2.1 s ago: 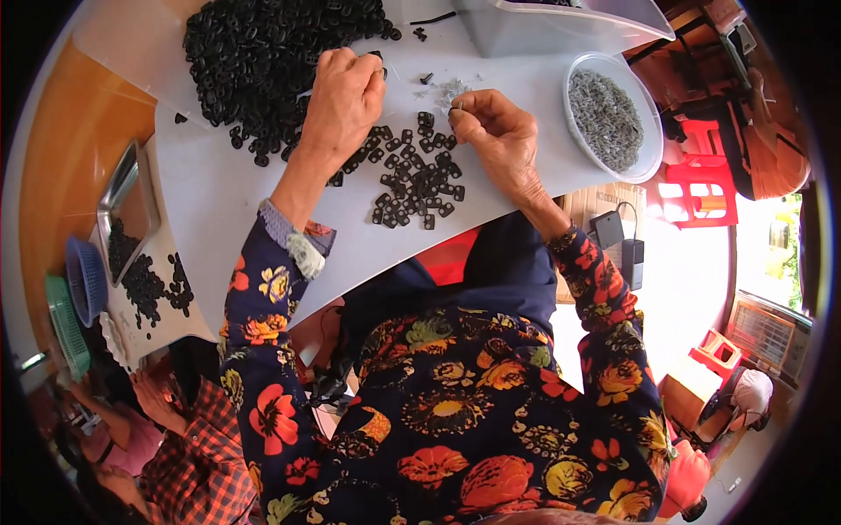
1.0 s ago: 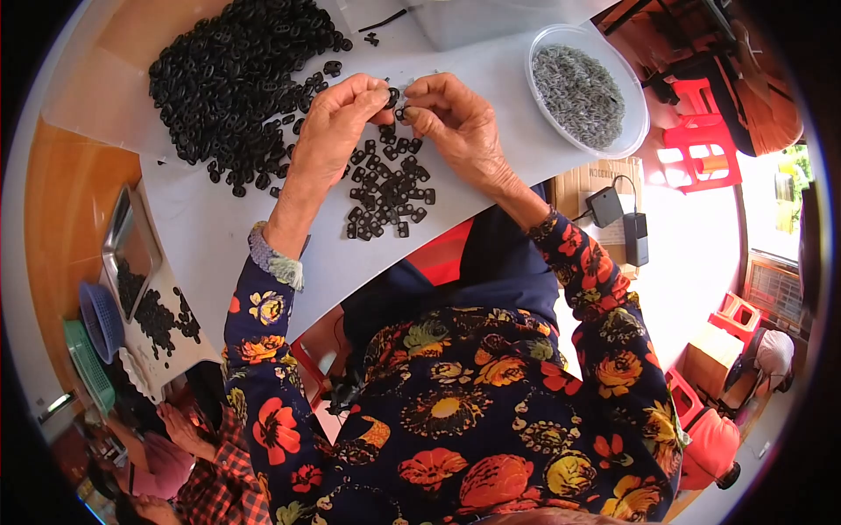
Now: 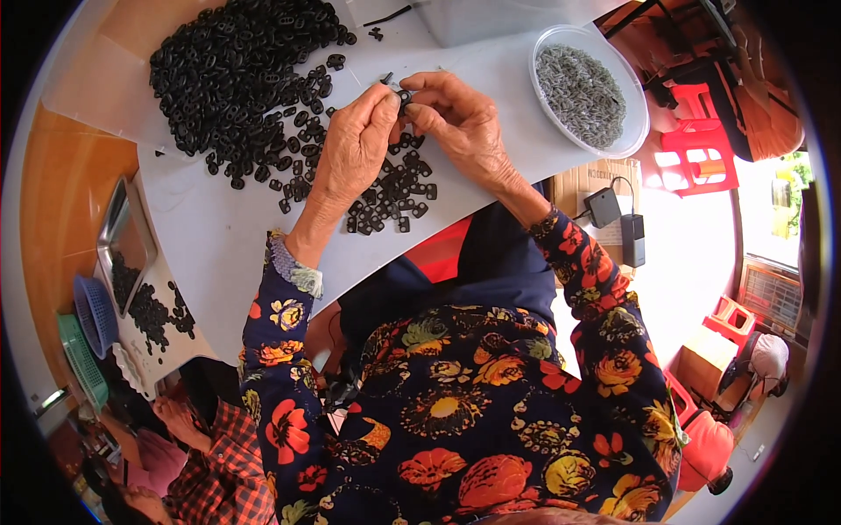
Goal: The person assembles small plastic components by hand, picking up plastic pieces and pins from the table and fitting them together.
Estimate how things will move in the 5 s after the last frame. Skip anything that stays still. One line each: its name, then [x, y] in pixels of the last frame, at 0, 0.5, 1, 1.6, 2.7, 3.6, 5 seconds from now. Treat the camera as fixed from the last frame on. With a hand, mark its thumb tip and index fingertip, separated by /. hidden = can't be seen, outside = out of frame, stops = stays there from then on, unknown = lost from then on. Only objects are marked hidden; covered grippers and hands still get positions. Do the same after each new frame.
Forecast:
black oval plastic shell: [402, 98] [402, 102] [401, 107] [399, 113] [407, 122] [397, 116] hidden
black slotted plastic insert: [403, 109] [402, 111] [400, 116] [398, 121] [406, 126] [396, 121] hidden
left hand: [398, 96]/[398, 112] [393, 99]/[391, 115] [392, 101]/[391, 113] [388, 102]/[385, 115] [400, 110]/[398, 127] [388, 103]/[384, 123] [396, 145]/[398, 155]
right hand: [419, 109]/[410, 85] [414, 115]/[408, 88] [412, 118]/[404, 94] [398, 130]/[397, 105] [403, 135]/[411, 115] [397, 129]/[399, 109] outside

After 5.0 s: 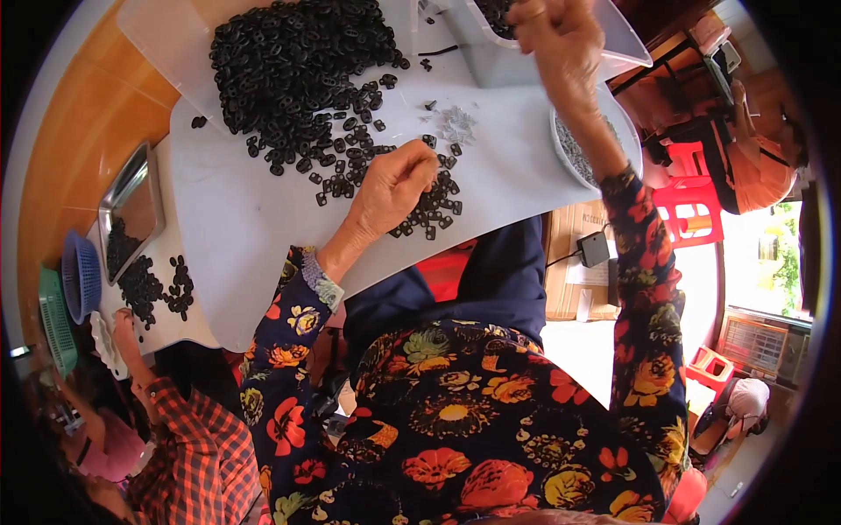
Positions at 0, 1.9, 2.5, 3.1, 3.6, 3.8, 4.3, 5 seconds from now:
black slotted plastic insert: hidden [406, 130] [420, 149] [417, 149] [414, 149] [418, 151] [425, 154] [425, 153]
left hand: [434, 164]/[434, 174] [402, 125]/[408, 127] [417, 153]/[425, 153] [408, 148]/[415, 151] [409, 148]/[416, 153] [412, 151]/[418, 156] [418, 155]/[423, 159] [420, 154]/[425, 156]
right hand: [511, 1]/outside [422, 127]/[419, 126] [436, 150]/[435, 153] [453, 103]/[452, 102] [454, 115]/[456, 111] [449, 141]/[442, 137] [439, 144]/[432, 133] [440, 145]/[434, 127]

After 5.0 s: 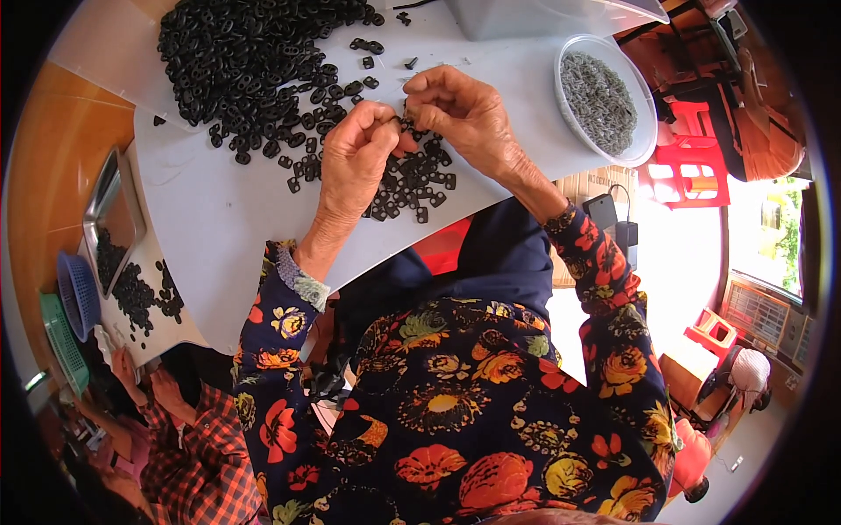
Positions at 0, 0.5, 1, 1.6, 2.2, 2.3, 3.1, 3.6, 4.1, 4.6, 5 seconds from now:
right hand: [417, 111]/[409, 90] [414, 109]/[408, 93] [414, 112]/[405, 98] [414, 111]/[404, 106] [415, 116]/[402, 99] [416, 114]/[405, 103] [418, 110]/[407, 93] [415, 111]/[406, 94] [414, 111]/[403, 95] [410, 107]/[405, 105] [399, 104]/[405, 105]

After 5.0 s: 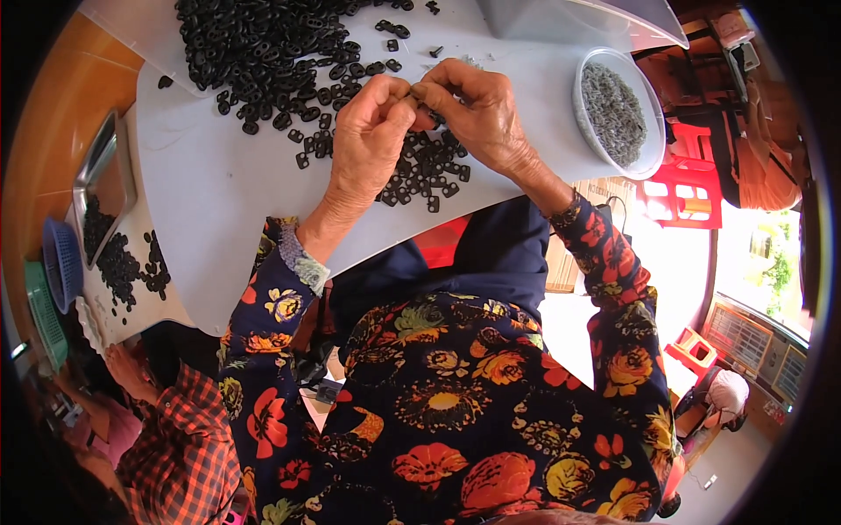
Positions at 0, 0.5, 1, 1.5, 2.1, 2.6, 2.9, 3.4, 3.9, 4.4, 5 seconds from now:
black slotted plastic insert: [415, 97] [417, 96] [417, 98] [416, 92] [423, 89] [487, 100] [489, 94] [478, 96] stops
black oval plastic shell: hidden hidden hidden hidden hidden hidden [405, 30] [405, 30] [397, 34] [463, 87] [477, 94]
bunch of black slotted plastic pieces: [426, 168] [426, 168] [426, 168] [426, 168] [426, 168] [401, 141] [348, 127] [396, 104] stops
left hand: [415, 100]/[417, 102] [413, 98]/[418, 102] [411, 104]/[419, 104] [413, 100]/[420, 97] [413, 89]/[422, 88] [448, 173]/[464, 157] [401, 137]/[415, 117] [376, 19]/[385, 8] [381, 40]/[388, 28] [445, 96]/[444, 84] [458, 86]/[466, 85]
right hand: [424, 89]/[428, 92] [427, 86]/[432, 87] [435, 82]/[431, 84] [421, 82]/[427, 85] [434, 94]/[440, 96] [490, 101]/[493, 95] [488, 100]/[490, 96] [483, 103]/[477, 92] [481, 104]/[475, 92] [488, 94]/[480, 87] [484, 94]/[476, 96]

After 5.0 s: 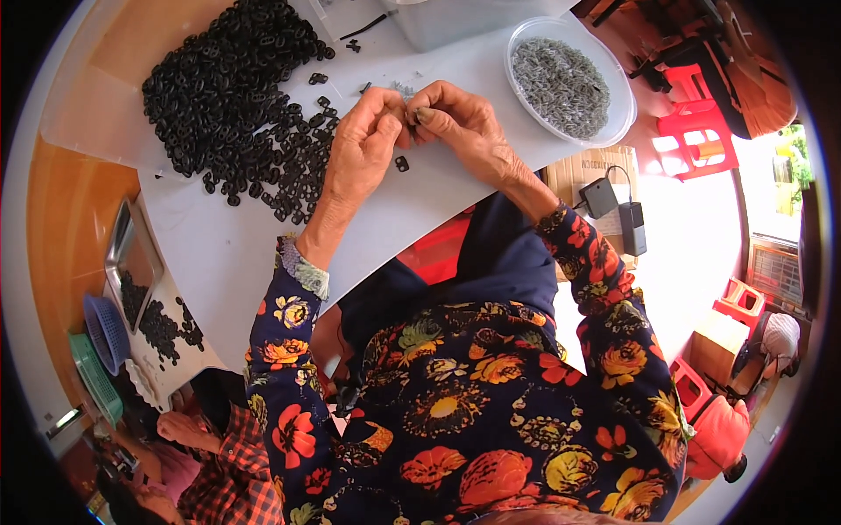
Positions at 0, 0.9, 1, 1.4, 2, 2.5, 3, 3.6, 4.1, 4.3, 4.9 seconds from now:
black slotted plastic insert: [414, 117] [418, 115] [419, 113] [408, 117] [404, 117] [406, 116] [404, 119] [403, 123] [400, 135] [402, 138] [407, 139]
left hand: [395, 113]/[405, 109] [406, 131]/[411, 130] [404, 128]/[411, 126] [394, 115]/[402, 106] [387, 102]/[387, 94] [393, 94]/[390, 95] [396, 112]/[398, 121] [393, 111]/[394, 121] [392, 117]/[389, 125] [394, 119]/[392, 126] [398, 124]/[392, 132]
right hand: [419, 113]/[415, 117] [424, 106]/[417, 112] [424, 106]/[417, 112] [418, 116]/[407, 110] [413, 120]/[406, 106] [415, 115]/[411, 94] [416, 121]/[408, 98] [412, 128]/[402, 105] [396, 150]/[403, 123] [398, 152]/[408, 127] [402, 150]/[414, 130]

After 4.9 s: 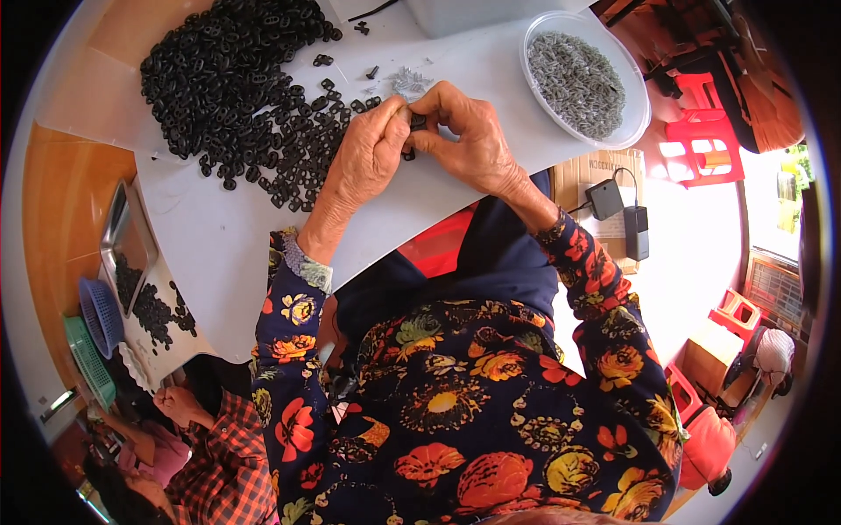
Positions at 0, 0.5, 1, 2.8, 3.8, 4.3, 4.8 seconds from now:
black slotted plastic insert: hidden hidden hidden hidden [357, 99] [382, 114] [390, 130]
left hand: [409, 111]/[402, 118] [409, 114]/[403, 121] [409, 110]/[407, 122] [403, 147]/[399, 155] [346, 106]/[379, 117] [373, 117]/[388, 121] [382, 131]/[390, 135]
right hand: [411, 137]/[425, 117] [409, 140]/[425, 121] [412, 137]/[427, 120] outside [367, 91]/[363, 93] [401, 112]/[393, 106] [420, 78]/[420, 74]

